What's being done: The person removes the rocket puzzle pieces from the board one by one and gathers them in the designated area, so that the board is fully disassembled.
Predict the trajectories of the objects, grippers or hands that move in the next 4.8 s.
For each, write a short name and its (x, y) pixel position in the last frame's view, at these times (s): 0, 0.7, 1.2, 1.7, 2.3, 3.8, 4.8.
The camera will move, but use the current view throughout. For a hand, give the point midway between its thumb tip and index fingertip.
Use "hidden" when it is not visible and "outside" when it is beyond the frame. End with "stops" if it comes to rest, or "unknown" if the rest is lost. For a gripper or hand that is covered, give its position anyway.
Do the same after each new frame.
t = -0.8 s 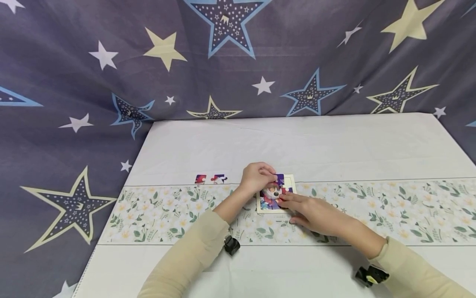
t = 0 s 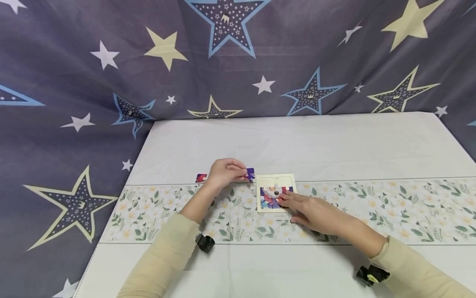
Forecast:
purple corner puzzle piece: (250, 174) (240, 174) stops
left hand: (241, 169) (231, 169) (234, 170) (234, 172) (235, 171) (261, 188) (261, 189)
right hand: (279, 210) (279, 210) (279, 210) (279, 210) (279, 211) (275, 210) (269, 210)

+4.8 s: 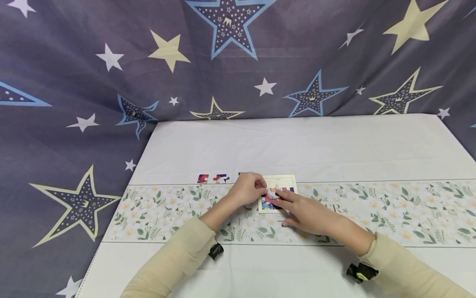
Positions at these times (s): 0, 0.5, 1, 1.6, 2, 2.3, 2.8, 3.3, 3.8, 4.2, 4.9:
white and purple edge puzzle piece: (268, 192) (268, 192) (268, 191) (269, 192) (268, 192) (268, 192) (266, 192) (258, 192) (245, 190) (233, 191) (213, 194)
left hand: (262, 189) (263, 188) (263, 191) (264, 192) (262, 192) (261, 191) (260, 190) (250, 188) (236, 187) (225, 186) (205, 191)

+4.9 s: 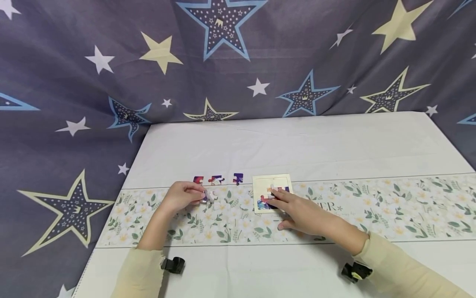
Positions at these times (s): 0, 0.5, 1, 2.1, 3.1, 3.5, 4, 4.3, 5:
white and purple edge puzzle piece: (208, 195) (195, 195) stops
left hand: (200, 192) (187, 191) (186, 191) (186, 191) (187, 191) (189, 186) (220, 174) (243, 177) (264, 190)

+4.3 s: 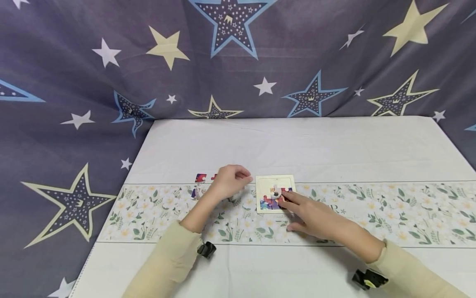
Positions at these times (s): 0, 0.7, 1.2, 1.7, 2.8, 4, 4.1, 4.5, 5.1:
white center puzzle piece with dark spot: (275, 192) (275, 192) (276, 193) (277, 192) (273, 189) (226, 193) (222, 192) (218, 194) (218, 194)
left hand: (247, 177) (268, 190) (269, 189) (272, 187) (266, 184) (219, 187) (215, 187) (211, 190) (210, 189)

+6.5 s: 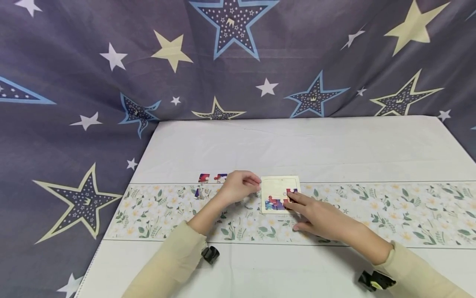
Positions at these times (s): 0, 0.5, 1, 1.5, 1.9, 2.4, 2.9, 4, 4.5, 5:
red and purple edge puzzle piece: (292, 191) (292, 191) (292, 191) (293, 192) (293, 192) (293, 191) (293, 191) (293, 193) (294, 192) (286, 183)
left hand: (255, 185) (277, 190) (282, 193) (283, 190) (284, 190) (285, 190) (285, 190) (284, 190) (285, 189) (277, 180)

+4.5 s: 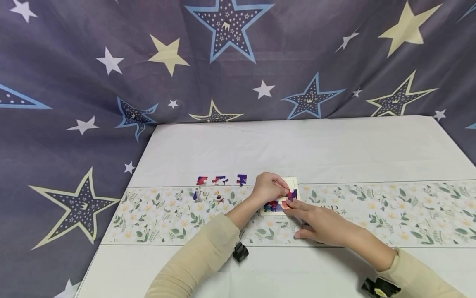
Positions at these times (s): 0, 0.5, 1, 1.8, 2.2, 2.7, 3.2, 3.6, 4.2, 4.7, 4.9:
red and purple edge puzzle piece: (292, 194) (284, 184) (266, 179) (243, 192) (241, 194) (241, 195) (241, 195) hidden hidden hidden hidden
left hand: (283, 191) (275, 181) (256, 175) (235, 188) (233, 191) (233, 190) (238, 187) (256, 195) (266, 201) stops

